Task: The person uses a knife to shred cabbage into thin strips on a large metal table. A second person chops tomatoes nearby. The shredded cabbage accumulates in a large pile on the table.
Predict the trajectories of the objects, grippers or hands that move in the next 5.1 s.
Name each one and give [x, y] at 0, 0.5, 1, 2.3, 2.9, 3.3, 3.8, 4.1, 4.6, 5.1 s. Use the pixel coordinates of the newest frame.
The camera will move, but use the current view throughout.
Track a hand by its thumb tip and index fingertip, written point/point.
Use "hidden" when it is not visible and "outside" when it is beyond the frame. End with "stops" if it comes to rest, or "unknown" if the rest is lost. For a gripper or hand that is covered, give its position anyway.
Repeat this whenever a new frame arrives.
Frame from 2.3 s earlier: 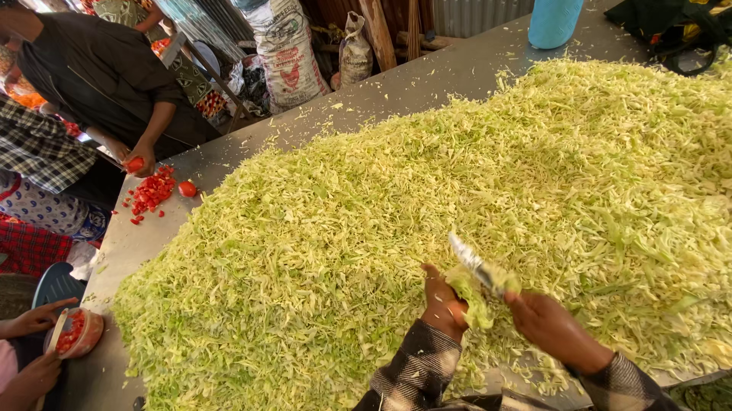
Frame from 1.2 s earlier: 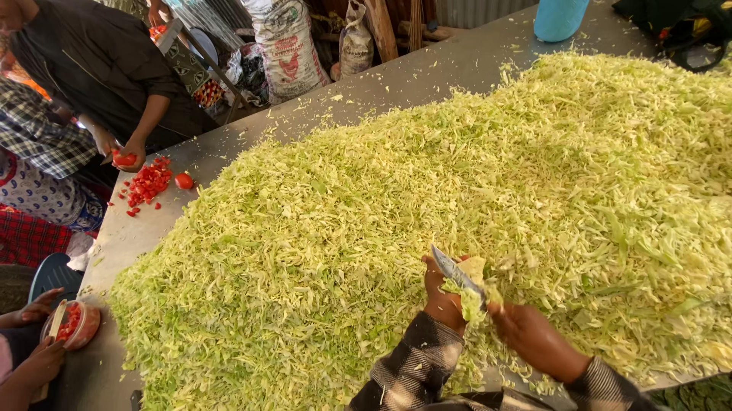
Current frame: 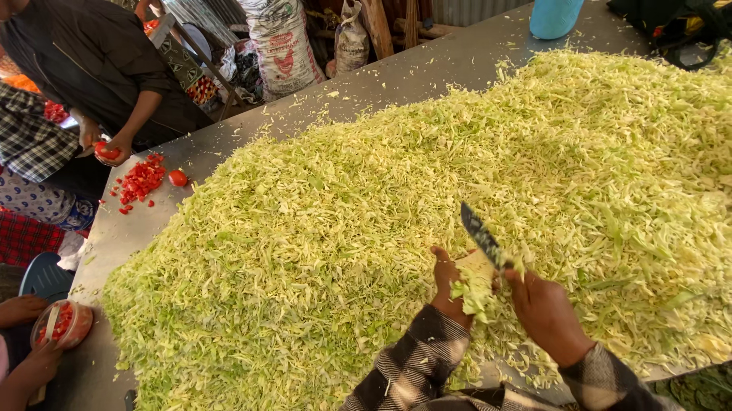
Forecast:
black-handled kitchen knife: [495, 255] [482, 278] [471, 275] [506, 265] [504, 275] [496, 275] [507, 261] [486, 285] [500, 258] [514, 252]
cabbage chunk: [476, 285] [485, 286] [483, 284] [492, 299] [492, 299] [495, 306] [499, 301] [493, 298] [492, 299] [502, 299]
left hand: [423, 246]/[472, 253] [427, 249]/[472, 258] [423, 250]/[466, 261] [438, 254]/[474, 257] [442, 254]/[479, 261] [445, 253]/[482, 263] [444, 248]/[484, 261] [433, 245]/[475, 256] [443, 250]/[480, 260] [443, 254]/[473, 260]
right hand: [513, 278]/[521, 303] [506, 306]/[518, 338] [493, 303]/[505, 337] [532, 297]/[536, 329] [528, 307]/[523, 323] [518, 305]/[518, 324] [520, 291]/[528, 317] [509, 317]/[524, 351] [516, 292]/[532, 286] [531, 282]/[544, 294]

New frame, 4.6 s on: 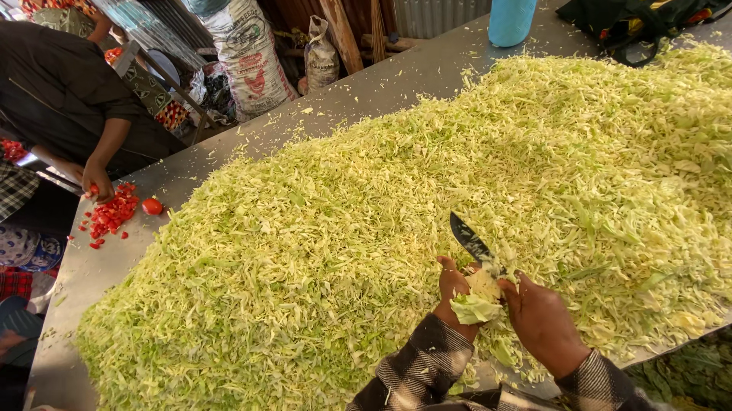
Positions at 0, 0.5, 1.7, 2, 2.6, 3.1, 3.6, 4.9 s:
black-handled kitchen knife: [484, 256] [497, 249] [480, 251] [463, 281] [448, 285] [457, 280] [476, 268] [436, 272]
cabbage chunk: [479, 297] [489, 296] [468, 292] [463, 293] [459, 298] [462, 297] [466, 303] [456, 299]
left hand: [428, 253]/[465, 260] [429, 257]/[458, 260] [415, 254]/[448, 253] [407, 251]/[442, 252] [398, 253]/[431, 255] [414, 250]/[445, 259] [426, 254]/[453, 266] [395, 272]/[414, 276]
right hand: [503, 287]/[516, 280] [516, 276]/[529, 286] [496, 278]/[512, 282] [484, 315]/[500, 321] [474, 326]/[487, 341] [482, 311]/[493, 316] [496, 298]/[507, 290] [471, 303]/[477, 302]

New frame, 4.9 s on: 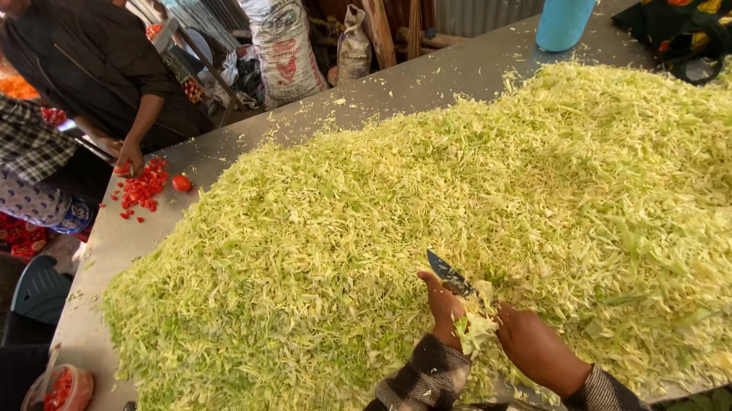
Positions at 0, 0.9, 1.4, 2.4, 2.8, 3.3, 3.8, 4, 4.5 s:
black-handled kitchen knife: [464, 289] [478, 289] [481, 284] [476, 287] [477, 291] [474, 296] [472, 296] [490, 278] [490, 279]
cabbage chunk: [477, 317] [482, 316] [487, 313] [492, 310] [488, 310] [488, 313] [481, 311] stops
left hand: [417, 282]/[435, 288] [426, 279]/[436, 285] [422, 277]/[477, 276] [425, 268]/[491, 275] [425, 269]/[477, 274] [423, 276]/[480, 279] [418, 267]/[483, 272] [419, 270]/[478, 269] [420, 269]/[475, 269]
right hand: [500, 327]/[506, 326] [497, 312]/[511, 332] [500, 308]/[517, 327] [500, 320]/[506, 331] [506, 315]/[520, 340] [501, 323]/[508, 327] [496, 323]/[508, 332] [511, 307]/[518, 293] [512, 311]/[519, 312]

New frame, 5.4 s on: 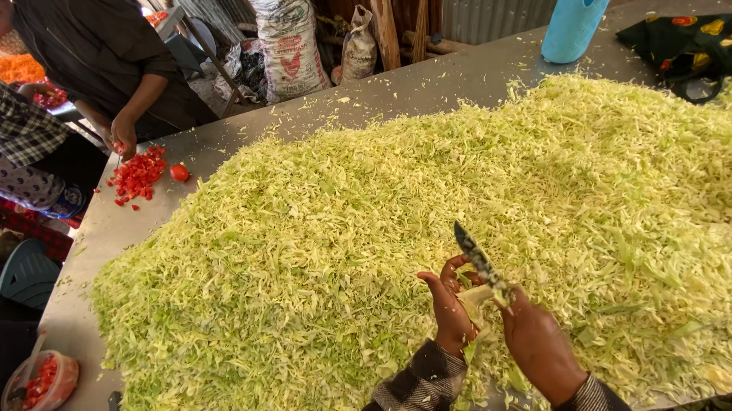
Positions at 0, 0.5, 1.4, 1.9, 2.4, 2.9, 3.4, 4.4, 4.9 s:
black-handled kitchen knife: [489, 274] [471, 292] [518, 284] [527, 290] [528, 284] [658, 330] outside outside [545, 338]
cabbage chunk: [475, 306] [476, 315] [494, 296] [492, 302] [483, 299] [586, 317] [696, 344] hidden hidden
pale green cabbage leaf: hidden hidden hidden hidden hidden hidden hidden [467, 293] [532, 343]
left hand: [419, 277]/[465, 258] [413, 266]/[478, 255] [467, 269]/[486, 256] [451, 271]/[487, 271] [424, 272]/[471, 277] [454, 276]/[528, 276] [503, 296]/[482, 262] [470, 313]/[476, 298] [538, 353]/[544, 343]
right hand: [506, 309]/[514, 309] [494, 327]/[504, 340] [499, 322]/[517, 332] [523, 317]/[523, 321] [520, 307]/[529, 314] [603, 329]/[616, 319] [712, 358]/[725, 359] outside [536, 328]/[521, 321]

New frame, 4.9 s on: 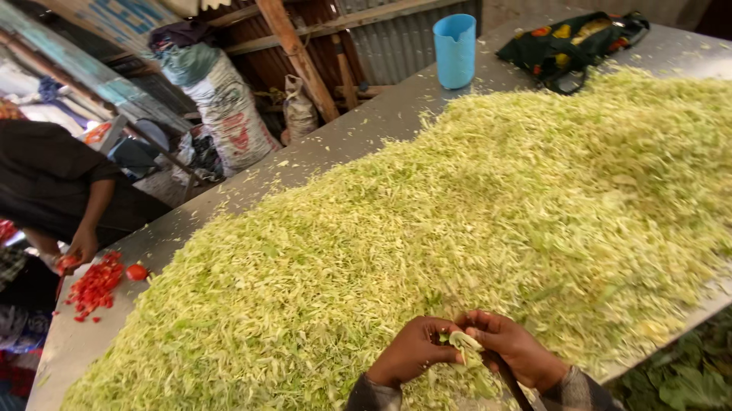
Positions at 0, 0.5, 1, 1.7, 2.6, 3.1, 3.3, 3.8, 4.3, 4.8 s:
black-handled kitchen knife: [480, 337] [491, 319] [482, 301] [500, 297] [519, 291] [528, 297] [530, 299] [533, 299] [515, 297] [512, 226]
pale green cabbage leaf: [464, 345] [464, 338] [454, 310] [475, 309] [486, 307] [496, 312] [498, 313] [499, 315] [489, 316] hidden
left hand: [462, 353]/[468, 342] [466, 349]/[468, 335] [453, 324]/[444, 302] [406, 349]/[451, 289] [434, 365]/[441, 375] [437, 351]/[432, 386] [409, 353]/[418, 398] [388, 396]/outside [458, 341]/[445, 350] [473, 332]/[449, 334]
right hand: [469, 329]/[459, 326] [471, 319]/[473, 316] [471, 319]/[478, 312] [487, 314]/[490, 304] [504, 312]/[509, 306] [511, 314]/[516, 308] [513, 315]/[518, 308] [515, 317]/[521, 311] [497, 311]/[503, 306] [513, 240]/[518, 221]

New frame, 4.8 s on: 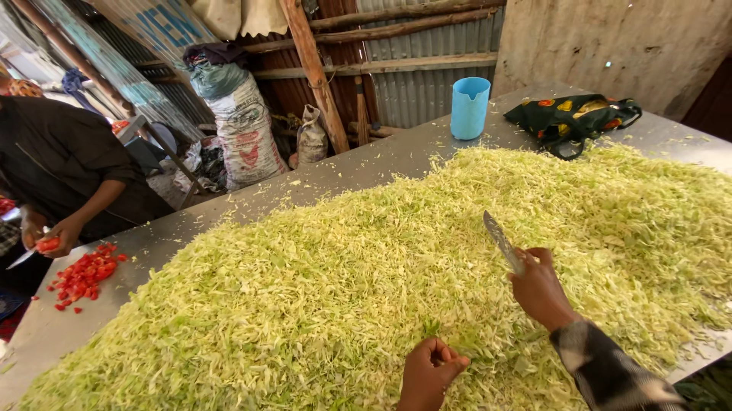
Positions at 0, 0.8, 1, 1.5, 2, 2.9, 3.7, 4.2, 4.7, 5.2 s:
black-handled kitchen knife: [515, 263] [543, 327] [552, 315] [540, 347] [529, 374] [512, 338] [491, 340] [485, 341] [478, 346] [478, 337]
pale green cabbage leaf: hidden hidden hidden hidden [478, 372] [486, 360] [480, 351] stops
left hand: [470, 359]/[447, 358] [450, 325]/[445, 322] [460, 361]/[460, 347] [453, 368]/[468, 354] [474, 370]/[473, 358] [469, 352]/[477, 355] [473, 354]/[471, 346] [472, 353]/[469, 343] [471, 349]/[467, 342] [478, 355]/[472, 349]
right hand: [515, 276]/[520, 258] [544, 348]/[544, 333] [554, 341]/[556, 326] [544, 375]/[545, 357] [513, 404]/[509, 384] [496, 367]/[493, 349] [489, 354]/[485, 359] [492, 349]/[489, 370] [489, 343]/[495, 379] [488, 344]/[487, 371]

